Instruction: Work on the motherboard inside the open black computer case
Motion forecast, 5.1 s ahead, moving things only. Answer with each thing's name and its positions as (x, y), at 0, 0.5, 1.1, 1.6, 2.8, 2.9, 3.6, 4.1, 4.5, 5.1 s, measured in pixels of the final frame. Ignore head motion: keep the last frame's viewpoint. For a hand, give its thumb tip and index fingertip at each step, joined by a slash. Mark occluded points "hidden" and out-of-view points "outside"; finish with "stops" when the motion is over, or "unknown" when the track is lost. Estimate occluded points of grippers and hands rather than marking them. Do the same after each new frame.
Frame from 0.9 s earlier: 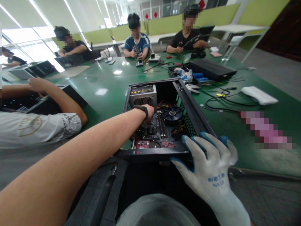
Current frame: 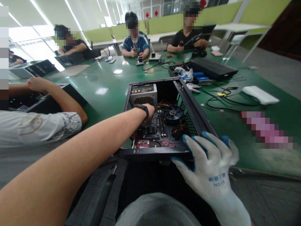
open black computer case: (165, 119) (165, 119) (165, 119) (165, 119) (165, 119) (165, 119) (165, 119) (164, 118) (164, 120) (154, 93)

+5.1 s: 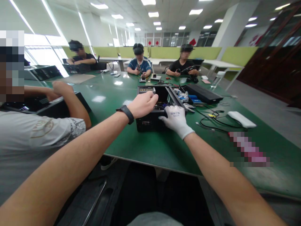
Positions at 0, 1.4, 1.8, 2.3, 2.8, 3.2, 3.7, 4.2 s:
open black computer case: (159, 110) (162, 126) (169, 137) stops
left hand: (157, 95)/(154, 103) (157, 117)/(155, 113) (157, 135)/(156, 130) (149, 140)/(152, 132) stops
right hand: (160, 116)/(167, 112) (163, 145)/(169, 142) (172, 173)/(177, 165) stops

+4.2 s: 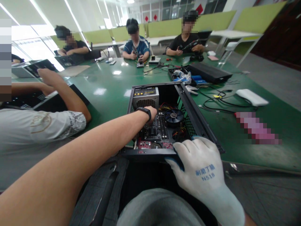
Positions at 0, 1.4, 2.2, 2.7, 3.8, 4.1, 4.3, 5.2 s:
open black computer case: (168, 121) (168, 121) (168, 121) (167, 121) (155, 84) (153, 79) (153, 82) (165, 117)
left hand: (149, 125)/(151, 118) (149, 125)/(151, 118) (150, 127)/(151, 121) (162, 119)/(158, 113) (132, 99)/(133, 104) (132, 103)/(132, 107) (133, 101)/(133, 106) (155, 114)/(155, 109)

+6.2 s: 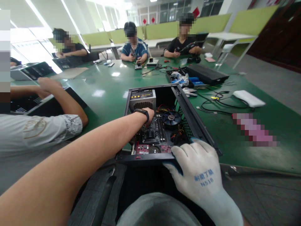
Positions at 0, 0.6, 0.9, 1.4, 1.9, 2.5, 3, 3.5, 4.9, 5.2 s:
open black computer case: (165, 125) (165, 125) (164, 124) (164, 124) (164, 124) (164, 124) (164, 124) (164, 125) (148, 81) (150, 89)
right hand: (167, 161)/(173, 154) (167, 160)/(172, 153) (166, 160)/(172, 153) (167, 160)/(172, 153) (168, 160)/(172, 153) (167, 160)/(172, 152) (167, 161)/(173, 154) (167, 161)/(173, 154) (151, 85)/(154, 80) (149, 97)/(155, 92)

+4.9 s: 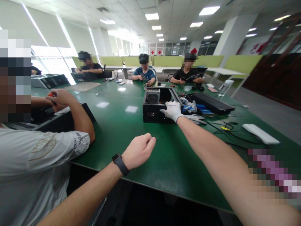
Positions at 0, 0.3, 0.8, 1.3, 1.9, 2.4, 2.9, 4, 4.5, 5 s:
open black computer case: (161, 105) (164, 114) (176, 149) (185, 159) stops
left hand: (155, 137)/(149, 146) (155, 128)/(154, 132) (166, 136)/(166, 128) (161, 154)/(160, 146) (156, 156)/(160, 144) (158, 156)/(159, 145) (159, 154)/(160, 144) (158, 155)/(159, 145) (162, 156)/(159, 147) unknown
right hand: (163, 110)/(166, 105) (163, 122)/(169, 118) (178, 174)/(187, 169) (189, 205)/(198, 198) stops

